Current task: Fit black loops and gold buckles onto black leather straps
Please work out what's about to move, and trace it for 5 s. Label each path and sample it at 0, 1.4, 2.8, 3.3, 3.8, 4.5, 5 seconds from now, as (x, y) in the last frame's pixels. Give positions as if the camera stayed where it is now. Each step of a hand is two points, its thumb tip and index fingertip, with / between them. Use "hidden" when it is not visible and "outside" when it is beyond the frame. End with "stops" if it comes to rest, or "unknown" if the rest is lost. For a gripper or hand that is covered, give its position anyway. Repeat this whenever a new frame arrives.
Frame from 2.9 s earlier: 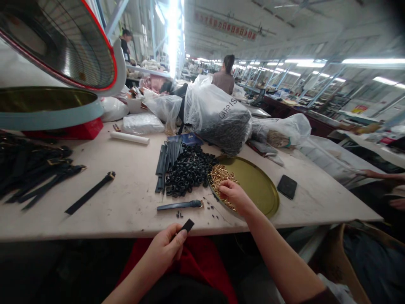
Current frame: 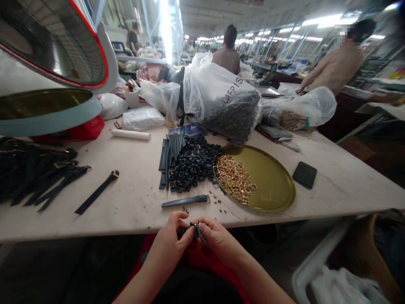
black leather strap: (190, 230) (200, 280) (92, 184) hidden hidden hidden hidden
black strap with gold buckle: (185, 201) (185, 201) (95, 182) hidden hidden hidden hidden
black strap with gold buckle: (97, 193) (97, 193) (81, 190) (72, 180) stops
black leather strap: hidden hidden hidden hidden (162, 151) (175, 250) (186, 223)
gold buckle: (197, 226) (216, 272) (117, 172) hidden hidden hidden hidden
black loop: hidden hidden hidden hidden hidden (208, 185) (204, 198)
left hand: (194, 225)/(189, 217) (200, 288)/(204, 263) (105, 178)/(109, 170) (151, 159)/(152, 158) (154, 165)/(156, 160) (185, 234)/(191, 226) (191, 215)/(196, 221)
right hand: (198, 224)/(193, 225) (201, 273)/(203, 274) (201, 202)/(202, 194) (201, 201)/(200, 195) (205, 199)/(202, 194) (208, 187)/(209, 190) (207, 196)/(207, 197)

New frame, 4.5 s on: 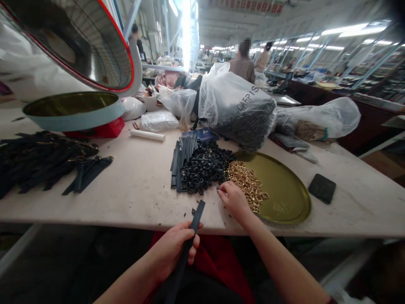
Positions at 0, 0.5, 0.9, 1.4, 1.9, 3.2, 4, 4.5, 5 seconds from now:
black leather strap: (187, 247) (198, 223) (192, 254) (191, 283) (199, 253) (206, 249) (221, 225) (206, 213) (201, 211)
black loop: (219, 188) (215, 200) (216, 212) (217, 232) (216, 237) (216, 242) hidden hidden (199, 214)
gold buckle: hidden hidden hidden hidden hidden hidden (244, 200) (224, 205) (213, 215)
left hand: (197, 233)/(202, 227) (203, 215)/(207, 223) (206, 227)/(213, 231) (209, 248)/(218, 253) (207, 249)/(204, 257) (213, 257)/(215, 250) (226, 225)/(222, 237) (213, 214)/(211, 222) (214, 211)/(209, 219)
right hand: (219, 191)/(220, 194) (219, 198)/(219, 200) (217, 209)/(216, 207) (219, 231)/(216, 227) (217, 235)/(215, 230) (214, 241)/(214, 223) (247, 197)/(243, 203) (228, 201)/(225, 206) (214, 219)/(214, 225)

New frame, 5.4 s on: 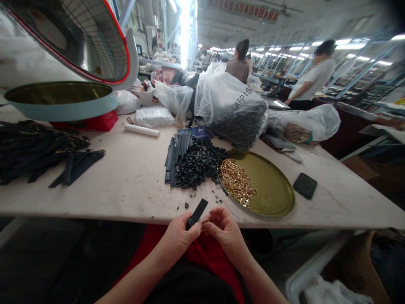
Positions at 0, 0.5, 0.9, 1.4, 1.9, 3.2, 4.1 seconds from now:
black leather strap: (193, 220) (194, 245) (195, 236) (198, 227) (192, 207) (190, 235) (193, 228)
gold buckle: (206, 221) (204, 231) (193, 236) (195, 226) hidden (191, 233) (203, 226)
black loop: hidden hidden hidden hidden (217, 179) (199, 226) (201, 235)
left hand: (206, 221)/(204, 223) (201, 245)/(203, 253) (199, 236)/(194, 249) (201, 233)/(195, 245) (198, 207)/(193, 219) (195, 239)/(201, 227) (199, 232)/(196, 231)
right hand: (206, 225)/(210, 216) (206, 231)/(205, 229) (203, 229)/(199, 234) (200, 227)/(205, 231) (219, 182)/(217, 183) (199, 225)/(201, 227) (202, 236)/(206, 234)

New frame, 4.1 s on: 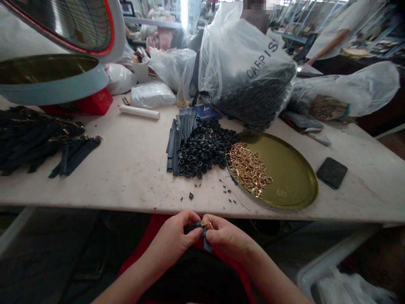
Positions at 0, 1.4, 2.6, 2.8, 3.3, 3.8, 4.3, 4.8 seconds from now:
black leather strap: (196, 227) (204, 232) (186, 222) (178, 205) (99, 169) stops
black leather strap: hidden hidden hidden hidden hidden (183, 171) (185, 253) (193, 238)
gold buckle: (208, 225) (220, 232) hidden hidden (118, 151) stops
black loop: (206, 234) (213, 236) (187, 211) (184, 207) hidden hidden hidden hidden
black loop: hidden hidden hidden hidden hidden (222, 164) (212, 199) (209, 224)
left hand: (203, 230)/(200, 228) (208, 243)/(204, 242) (189, 229)/(189, 237) (169, 207)/(167, 215) (146, 170)/(155, 163) (176, 176)/(183, 178) (203, 222)/(207, 216) (202, 228)/(202, 239)
right hand: (206, 238)/(211, 233) (208, 237)/(211, 230) (195, 223)/(193, 224) (190, 207)/(186, 204) (204, 194)/(201, 193) (224, 168)/(222, 168) (214, 201)/(207, 191) (212, 222)/(213, 222)

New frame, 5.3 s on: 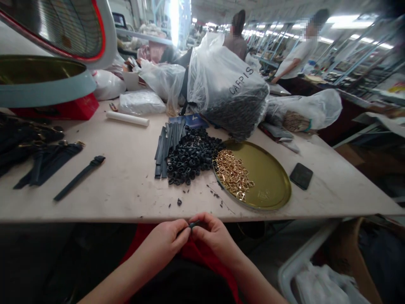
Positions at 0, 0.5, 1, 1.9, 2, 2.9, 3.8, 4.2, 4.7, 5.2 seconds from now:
black leather strap: (185, 229) (184, 213) (187, 215) (181, 224) (180, 222) (180, 246) (184, 240) (185, 232) (189, 226) (186, 243)
black loop: (192, 225) hidden hidden (180, 226) (179, 224) hidden hidden hidden hidden hidden
gold buckle: hidden hidden (227, 184) (194, 222) (193, 218) (195, 231) (186, 236) (187, 232) (189, 223) (184, 236)
left hand: (191, 231)/(185, 246) (188, 212)/(189, 217) (191, 216)/(189, 224) (192, 227)/(190, 226) (193, 227)/(191, 226) (187, 248)/(191, 252) (188, 246)/(194, 247) (191, 234)/(186, 244) (194, 227)/(189, 236) (188, 239)/(185, 257)
right hand: (194, 230)/(195, 222) (220, 194)/(220, 189) (231, 188)/(229, 189) (193, 225)/(197, 227) (193, 222)/(197, 226) (196, 229)/(195, 224) (189, 235)/(186, 232) (192, 226)/(191, 231) (195, 221)/(196, 226) (192, 241)/(193, 241)

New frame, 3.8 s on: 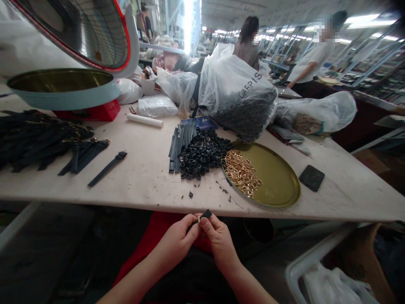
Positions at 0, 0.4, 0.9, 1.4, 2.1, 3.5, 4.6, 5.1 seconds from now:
black leather strap: (197, 222) (198, 216) (201, 211) (198, 224) (198, 229) (198, 199) (197, 211) (197, 208)
gold buckle: (198, 220) (199, 216) (201, 209) (197, 218) (199, 226) hidden (198, 209) (201, 203)
black loop: hidden hidden hidden hidden hidden (209, 193) (205, 205) (203, 209)
left hand: (201, 227)/(205, 229) (203, 217)/(198, 226) (205, 211)/(201, 221) (200, 220)/(198, 235) (204, 232)/(199, 242) (202, 196)/(198, 206) (201, 210)/(204, 204) (201, 204)/(199, 200)
right hand: (201, 218)/(198, 217) (204, 212)/(202, 217) (206, 208)/(207, 213) (204, 223)/(205, 223) (203, 231)/(207, 230) (209, 188)/(210, 195) (206, 202)/(204, 201) (207, 204)/(201, 203)

